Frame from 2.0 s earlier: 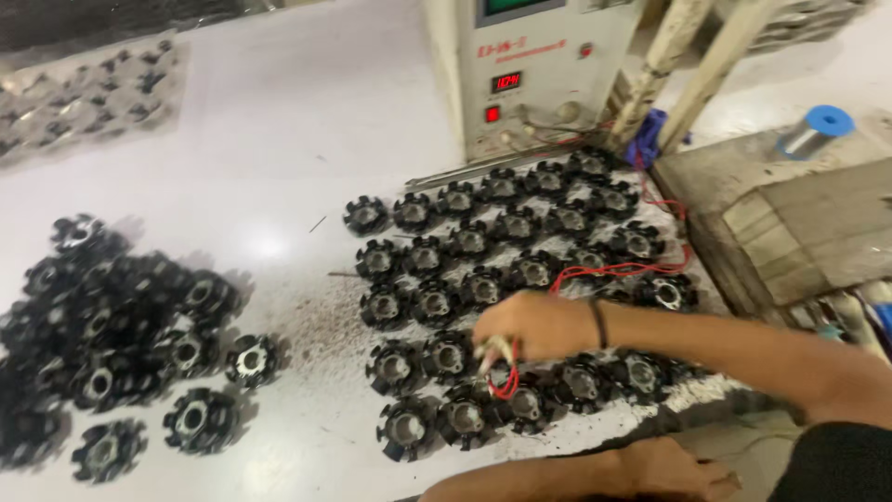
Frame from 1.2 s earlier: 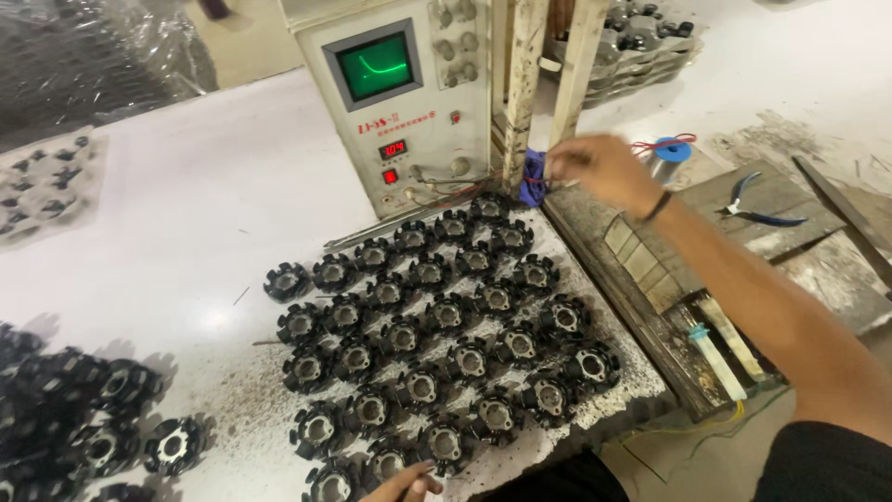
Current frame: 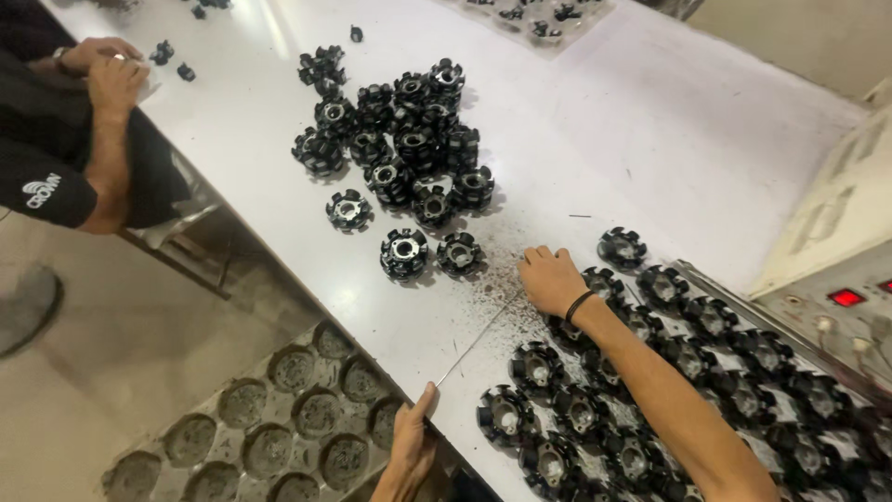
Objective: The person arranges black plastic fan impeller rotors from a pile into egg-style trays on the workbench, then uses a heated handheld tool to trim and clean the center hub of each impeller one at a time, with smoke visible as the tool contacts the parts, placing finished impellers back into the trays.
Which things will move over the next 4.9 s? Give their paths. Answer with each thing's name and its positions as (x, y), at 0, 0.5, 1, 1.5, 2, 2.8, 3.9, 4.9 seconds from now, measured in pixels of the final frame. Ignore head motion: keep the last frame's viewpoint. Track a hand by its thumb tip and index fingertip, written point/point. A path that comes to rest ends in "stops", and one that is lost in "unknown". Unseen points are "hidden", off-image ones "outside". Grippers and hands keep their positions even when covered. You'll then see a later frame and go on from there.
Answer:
stained plastic egg-style tray: (265, 425) (265, 425) (265, 425) (265, 425) (265, 425) (268, 455) (415, 342) (424, 309)
black impeller rotor: (459, 254) (432, 242) (428, 206) (438, 197) stops
black impeller rotor: (404, 252) (404, 252) (389, 222) (395, 205) stops
black impeller rotor: (622, 248) (622, 248) (622, 248) (625, 248) (605, 281) (568, 297) (661, 256) (543, 207)
black impeller rotor: (602, 286) (602, 286) (602, 286) (602, 286) (602, 286) (581, 283) (655, 269) (583, 260)
black impeller rotor: (569, 329) (569, 329) (569, 329) (569, 329) hidden hidden (643, 284) (623, 313)
black impeller rotor: (537, 368) (537, 368) (537, 368) (537, 368) (537, 368) (537, 368) hidden (586, 378)
left hand: (429, 385)/(441, 386) (440, 394)/(449, 390) (443, 394)/(449, 384) (428, 403)/(435, 394) (428, 447)/(417, 427) (400, 422)/(399, 421) (613, 385)/(613, 370) (564, 383)/(559, 367)
right hand: (519, 286)/(521, 271) (429, 265)/(443, 243) (394, 259)/(395, 219) (598, 256)/(615, 229) (578, 301)/(613, 290) (557, 316)/(585, 301) (627, 289)/(665, 250) (504, 231)/(515, 207)

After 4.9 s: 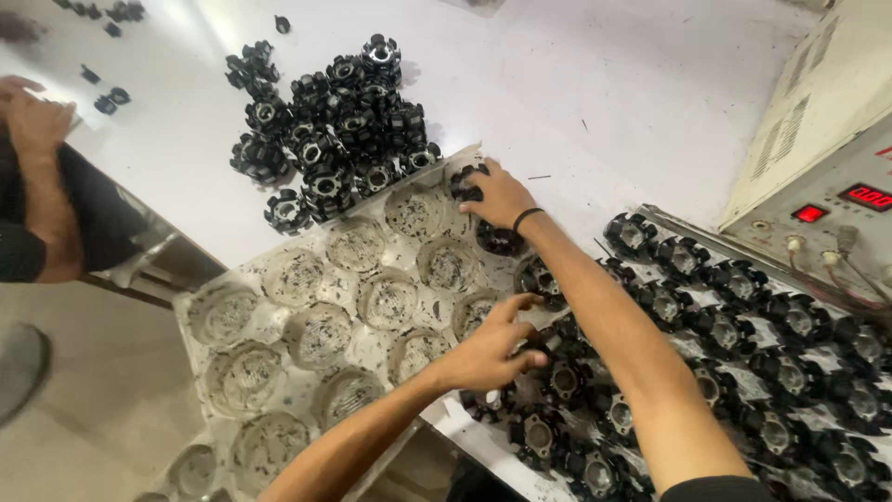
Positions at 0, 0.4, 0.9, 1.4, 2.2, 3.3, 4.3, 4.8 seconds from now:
stained plastic egg-style tray: (369, 307) (369, 307) (369, 307) (369, 307) (416, 309) (520, 230) stops
black impeller rotor: (471, 183) (519, 127) stops
black impeller rotor: (537, 349) (422, 204) (487, 166) stops
black impeller rotor: (488, 397) (488, 397) (498, 393) (453, 265) (554, 176) stops
black impeller rotor: (630, 234) (630, 235) (619, 277) (481, 316) (583, 252) stops
black impeller rotor: (613, 284) (613, 284) (615, 299) (479, 330) (613, 203) stops
black impeller rotor: hidden hidden hidden hidden (549, 429) (452, 212) (435, 228) (436, 220)
black impeller rotor: hidden hidden hidden hidden hidden (562, 372) (520, 222) (520, 222)
black impeller rotor: hidden hidden hidden hidden hidden (562, 388) (491, 275) (491, 275)
black impeller rotor: (682, 258) (682, 258) (682, 258) (682, 258) (682, 258) (682, 258) (678, 262) (668, 304)
black impeller rotor: hidden hidden hidden (670, 307) (670, 307) (670, 307) (670, 307) (656, 331)
left hand: (534, 354)/(529, 338) (438, 212)/(423, 208) (489, 428)/(485, 404) (444, 273)/(435, 258) (257, 384)/(253, 352) (476, 229)/(458, 221) (474, 232)/(432, 239) (476, 236)/(434, 232)
right hand: (460, 211)/(468, 184) (596, 245)/(632, 223) (604, 319)/(623, 282) (472, 361)/(488, 320) (592, 221)/(602, 221) (564, 419)/(579, 385) (649, 270)/(686, 259) (637, 317)/(673, 311)

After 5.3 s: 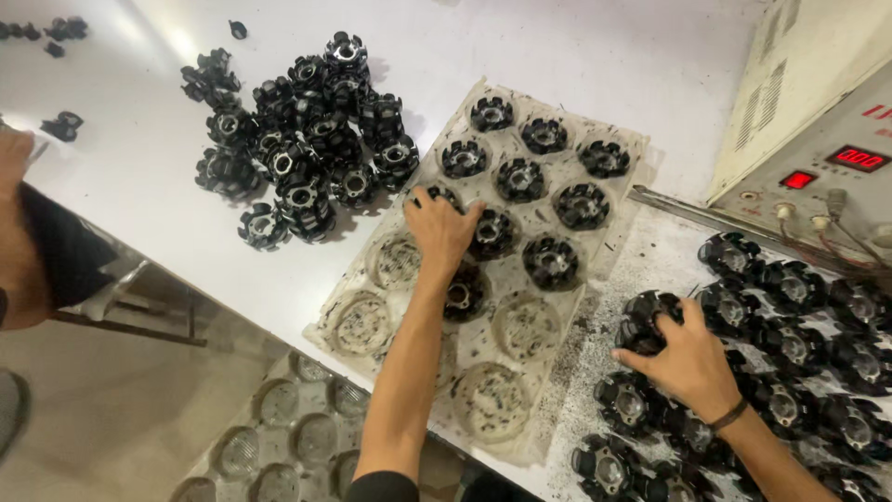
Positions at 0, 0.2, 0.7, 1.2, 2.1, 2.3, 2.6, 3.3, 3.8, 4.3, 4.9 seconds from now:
clear plastic egg-style tray: (279, 432) (279, 432) (279, 432) (279, 432) (263, 494) outside (285, 448) (316, 360) (458, 304) (487, 246) (501, 230)
black impeller rotor: (436, 199) (458, 189) (452, 191) (452, 191) (452, 191) (452, 191) (452, 191) (452, 191) hidden hidden hidden
black impeller rotor: (649, 318) (643, 286) (538, 325) (449, 334) (449, 334) (449, 334) (449, 334) hidden hidden hidden hidden
black impeller rotor: (641, 335) (641, 303) (539, 338) (519, 373) (527, 367) (527, 367) (527, 367) (527, 367) hidden hidden hidden
black impeller rotor: (645, 330) (644, 324) (548, 297) (547, 299) (547, 299) (547, 299) (547, 299) (547, 299) hidden hidden hidden
black impeller rotor: (606, 469) (606, 469) (606, 469) (569, 460) (394, 297) (394, 297) (394, 297) hidden hidden hidden hidden
black impeller rotor: (730, 257) (730, 257) (730, 257) (730, 257) (730, 257) (727, 254) (723, 251) (721, 280) (715, 320) (704, 232) (544, 95)
black impeller rotor: hidden hidden hidden hidden hidden hidden hidden hidden hidden (700, 251) (546, 106)
black impeller rotor: hidden hidden hidden hidden hidden hidden hidden hidden hidden (696, 274) (630, 139)
left hand: (482, 205)/(440, 215) (503, 193)/(460, 200) (560, 427)/(563, 420) (573, 478)/(556, 450) (428, 434)/(412, 426) (420, 427)/(415, 427) (267, 473)/(277, 476) (484, 376)/(483, 351) (516, 207)/(512, 172) (516, 157)/(515, 119) (527, 152)/(508, 106)
right hand: (618, 355)/(657, 320) (619, 326)/(638, 290) (531, 377)/(541, 335) (528, 374)/(510, 336) (497, 266)/(492, 258) (654, 258)/(664, 250) (701, 268)/(726, 259) (699, 286)/(737, 278) (684, 342)/(726, 323) (672, 259)/(690, 234) (523, 123)/(550, 104)

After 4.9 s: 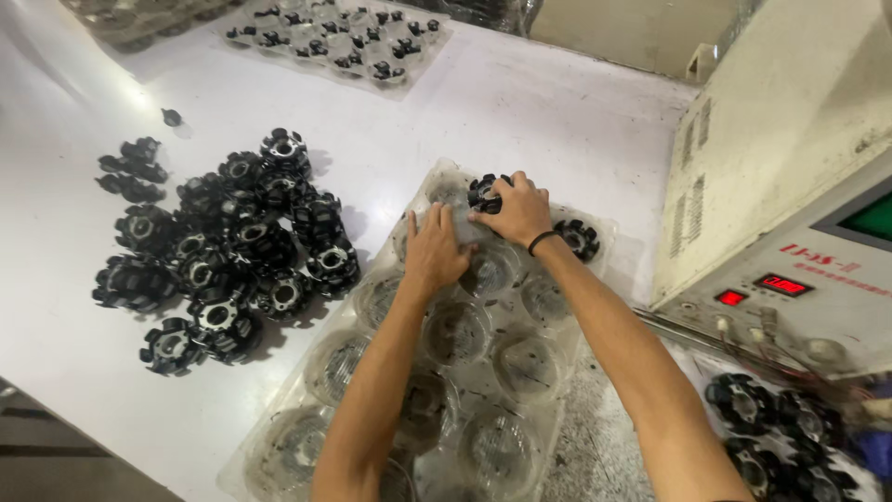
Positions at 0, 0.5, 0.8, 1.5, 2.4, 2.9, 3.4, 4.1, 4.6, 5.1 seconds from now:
black impeller rotor: (488, 192) (455, 194) stops
black impeller rotor: (491, 204) (509, 214) stops
black impeller rotor: hidden hidden (732, 390) outside (488, 252) (452, 324) stops
black impeller rotor: hidden hidden outside outside (419, 218) (393, 254) (392, 294) stops
black impeller rotor: hidden hidden hidden (801, 413) (801, 413) (801, 413) (802, 418) outside (512, 327) (432, 379)
black impeller rotor: hidden hidden hidden (813, 484) (813, 484) (813, 484) (813, 484) outside (513, 341) (434, 397)
black impeller rotor: hidden hidden hidden outside outside outside outside outside (511, 347) (588, 131)
black impeller rotor: hidden hidden hidden hidden hidden hidden outside outside outside (352, 334)
black impeller rotor: hidden hidden hidden hidden hidden hidden outside outside outside (349, 349)
left hand: (474, 246)/(453, 202) (475, 245)/(450, 200) (517, 270)/(528, 241) outside (446, 243)/(425, 229) (428, 277)/(401, 256) (616, 455)/(615, 420) outside outside (376, 364)/(345, 340)
right hand: (469, 218)/(495, 198) (655, 358)/(677, 349) (689, 403)/(724, 397) outside (468, 296)/(492, 257) (546, 380)/(542, 351) (760, 435)/(793, 435) outside/(786, 501) (499, 386)/(513, 337) (427, 451)/(448, 397)

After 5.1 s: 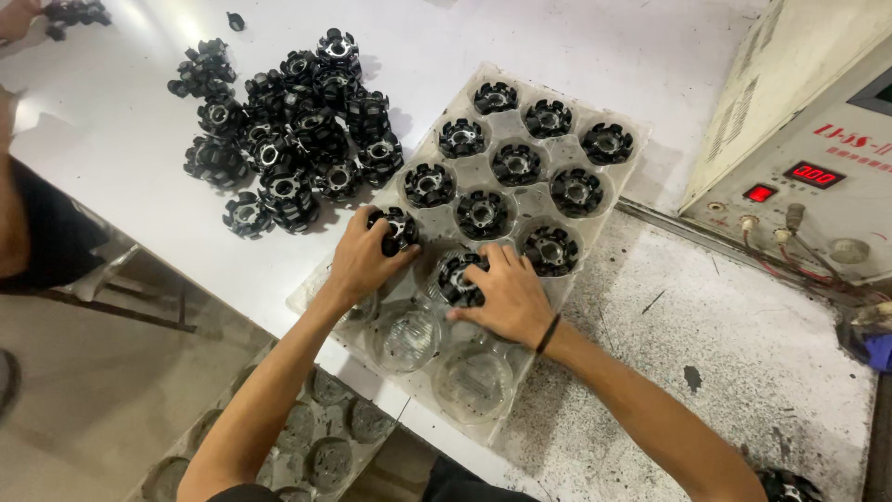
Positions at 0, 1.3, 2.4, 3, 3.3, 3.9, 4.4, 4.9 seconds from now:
clear plastic egg-style tray: (478, 230) (478, 230) (518, 158) (591, 26) stops
black impeller rotor: (463, 276) (570, 51) stops
black impeller rotor: (464, 287) (624, 74) stops
black impeller rotor: (393, 230) (492, 65) stops
black impeller rotor: (390, 243) (522, 32) stops
black impeller rotor: (787, 488) (639, 436) (543, 87) stops
black impeller rotor: hidden (637, 453) (594, 112) stops
black impeller rotor: hidden hidden (338, 50) (338, 50) (338, 50) (386, 67) (518, 174) (518, 174)
black impeller rotor: hidden hidden hidden hidden hidden (355, 68) (474, 193) (474, 193)
black impeller rotor: hidden hidden hidden hidden (366, 126) (408, 136) (556, 264) (556, 264)
left hand: (414, 250)/(387, 228) (424, 335)/(391, 294) (467, 260)/(415, 263) (378, 73)/(340, 56) (352, 71)/(324, 54) (401, 105)/(385, 86) (432, 126)/(410, 95) (361, 116)/(340, 102)
right hand: (454, 322)/(476, 283) (605, 466)/(644, 399) (622, 295)/(637, 270) (628, 302)/(641, 279) (630, 311)/(644, 287) (627, 303)/(643, 279) (633, 297)/(645, 270) (642, 310)/(647, 267)

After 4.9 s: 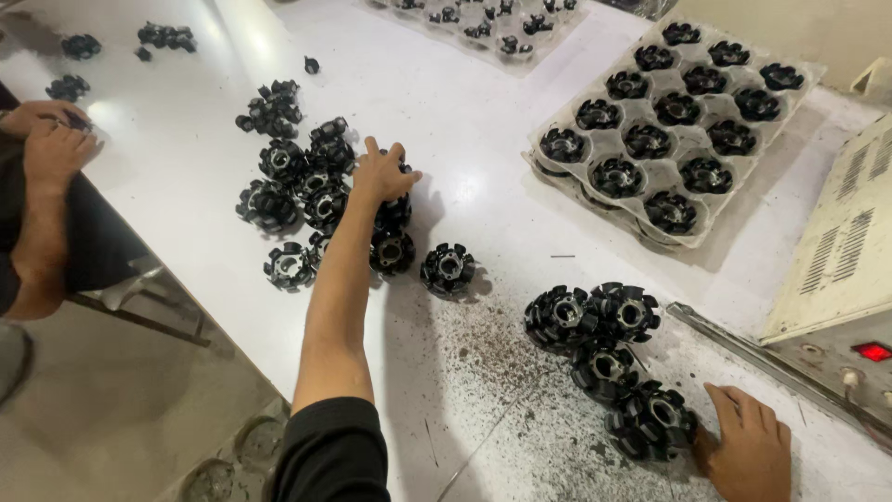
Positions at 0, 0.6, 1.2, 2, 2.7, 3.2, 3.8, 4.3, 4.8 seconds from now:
black impeller rotor: (336, 257) (336, 257) (336, 257) (336, 257) (410, 277) (512, 309) hidden hidden hidden
black impeller rotor: (655, 421) (655, 421) (655, 421) (655, 421) (655, 421) (655, 421) (655, 421) outside outside
black impeller rotor: (392, 170) (524, 260) (556, 260) (567, 257) stops
black impeller rotor: (390, 209) (510, 339) (504, 306) (504, 306) (504, 306) hidden hidden hidden hidden
black impeller rotor: (390, 251) (390, 251) (390, 251) (390, 251) (454, 262) (518, 262) stops
black impeller rotor: (290, 265) (290, 265) (290, 265) (290, 265) (357, 279) (449, 283) hidden hidden hidden
black impeller rotor: hidden (330, 204) (330, 204) (330, 204) (381, 229) (464, 344) stops
black impeller rotor: hidden hidden hidden hidden hidden hidden (496, 268) (572, 416) outside
left hand: (421, 175)/(401, 158) (542, 269)/(524, 248) (539, 276)/(546, 245) (409, 197)/(391, 182) (439, 270)/(407, 248) (458, 232)/(438, 196) (519, 297)/(510, 269) (580, 459)/(582, 429) outside
right hand: (698, 431)/(709, 384) (694, 423)/(705, 383) (698, 423)/(709, 385) (697, 420)/(706, 383) (694, 412)/(705, 380) (695, 409)/(707, 380) (677, 432)/(691, 401) (714, 467)/(764, 486) outside

